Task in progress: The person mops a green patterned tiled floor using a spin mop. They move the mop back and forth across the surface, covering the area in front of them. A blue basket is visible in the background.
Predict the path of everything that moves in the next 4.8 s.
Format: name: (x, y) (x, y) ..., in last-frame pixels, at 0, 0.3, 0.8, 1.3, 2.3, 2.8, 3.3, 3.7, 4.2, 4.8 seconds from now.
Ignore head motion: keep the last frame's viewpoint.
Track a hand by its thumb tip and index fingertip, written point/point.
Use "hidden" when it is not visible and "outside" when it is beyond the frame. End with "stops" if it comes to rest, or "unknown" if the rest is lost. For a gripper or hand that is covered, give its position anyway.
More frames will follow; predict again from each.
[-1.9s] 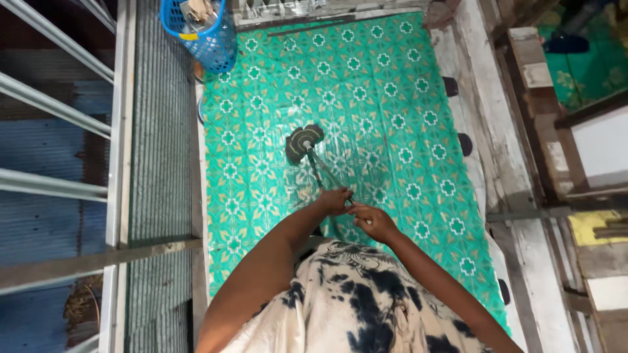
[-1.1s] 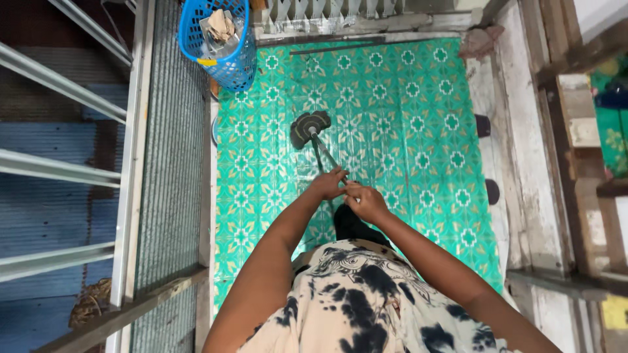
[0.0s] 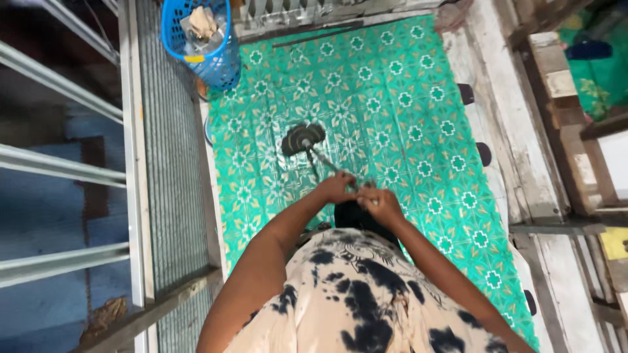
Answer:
spin mop with dark head and metal handle: (328, 163) (330, 206) (348, 309) (346, 349) (289, 222) (313, 280) (351, 350) (340, 316) (318, 237) outside
left hand: (359, 196)/(353, 181) (359, 243)/(361, 225) (376, 352)/(377, 332) outside (308, 249)/(314, 235) (336, 318)/(339, 303) outside outside/(364, 348) (332, 282)/(340, 262) outside
right hand: (361, 199)/(362, 202) (371, 254)/(373, 262) outside outside (306, 279)/(303, 279) outside outside outside (341, 302)/(352, 290) outside

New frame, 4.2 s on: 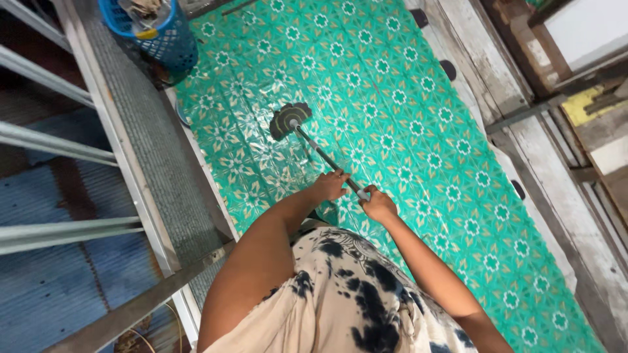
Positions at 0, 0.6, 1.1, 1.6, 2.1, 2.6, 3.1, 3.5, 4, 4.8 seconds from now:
spin mop with dark head and metal handle: (323, 154) (401, 248) (442, 267) (421, 199) (495, 259) (577, 336) (526, 235) (524, 226) (578, 291) outside
left hand: (346, 192)/(349, 173) (416, 291)/(423, 283) (454, 311)/(453, 300) (417, 215)/(419, 209) (498, 288)/(496, 281) outside (524, 257)/(521, 244) (538, 264)/(532, 243) (584, 311)/(572, 290) outside
right hand: (360, 200)/(367, 190) (458, 338)/(459, 327) (496, 351)/(500, 351) (463, 261)/(461, 244) (568, 344)/(572, 345) outside (599, 308)/(591, 288) (602, 298)/(591, 280) outside outside

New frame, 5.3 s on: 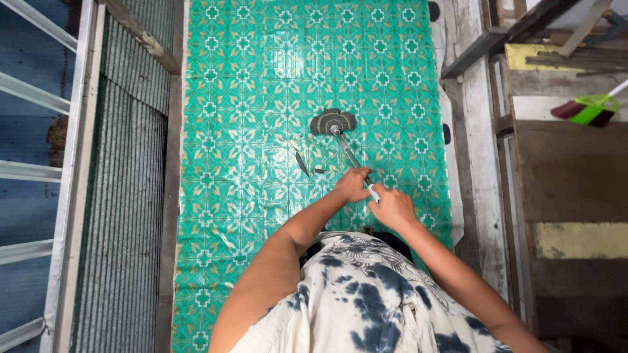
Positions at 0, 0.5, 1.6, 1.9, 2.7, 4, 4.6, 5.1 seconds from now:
spin mop with dark head and metal handle: (350, 155) (405, 227) (430, 212) (416, 180) (413, 298) outside outside outside
left hand: (375, 190)/(370, 171) (436, 269)/(430, 240) (415, 276)/(419, 259) (375, 240)/(377, 227) (411, 344)/(427, 328) outside outside outside
right hand: (372, 202)/(374, 188) (445, 292)/(450, 280) (447, 272)/(454, 258) (429, 241)/(434, 222) outside outside outside outside

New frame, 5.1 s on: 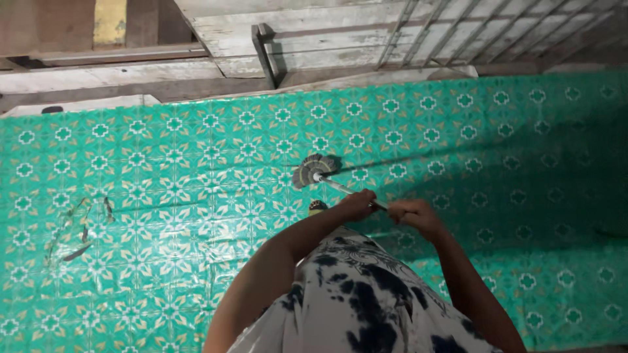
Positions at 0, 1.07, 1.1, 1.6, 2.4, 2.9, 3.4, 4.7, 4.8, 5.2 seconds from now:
spin mop with dark head and metal handle: (343, 189) (409, 181) (412, 182) (369, 171) (329, 181) (372, 183) (318, 184) (223, 193) (209, 192) (142, 188)
left hand: (379, 209)/(372, 199) (458, 195)/(446, 186) (463, 196)/(451, 187) (410, 172)/(397, 164) (375, 180)/(367, 170) (412, 186)/(409, 172) (358, 186)/(346, 170) (272, 236)/(262, 234) (265, 243)/(256, 242) (220, 242)/(214, 241)
right hand: (401, 214)/(402, 220) (491, 194)/(495, 196) (498, 194)/(501, 196) (437, 171)/(439, 168) (398, 175)/(387, 170) (447, 177)/(433, 172) (381, 171)/(369, 167) (275, 170)/(266, 167) (258, 170)/(250, 168) (192, 174)/(191, 170)

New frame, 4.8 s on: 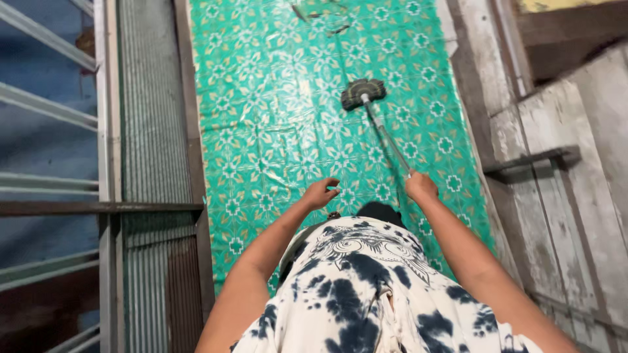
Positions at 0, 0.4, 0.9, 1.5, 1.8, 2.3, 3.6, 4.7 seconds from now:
spin mop with dark head and metal handle: (383, 130) (379, 68) outside outside outside outside outside outside
left hand: (339, 191)/(337, 180) (335, 147)/(334, 140) (338, 35)/(336, 33) outside outside outside outside outside
right hand: (412, 175)/(411, 166) (398, 111)/(400, 109) (404, 19)/(406, 17) outside outside outside outside outside

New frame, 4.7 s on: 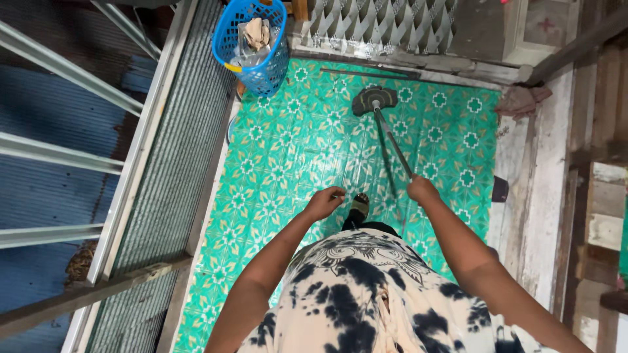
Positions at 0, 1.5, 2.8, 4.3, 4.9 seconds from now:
spin mop with dark head and metal handle: (389, 135) (334, 347) (333, 252) (357, 155) (323, 234)
left hand: (343, 198)/(343, 191) outside (349, 287)/(355, 272) (378, 190)/(381, 178) (341, 278)/(349, 260)
right hand: (413, 184)/(413, 173) outside (334, 310)/(343, 295) (376, 192)/(376, 196) (334, 292)/(336, 297)

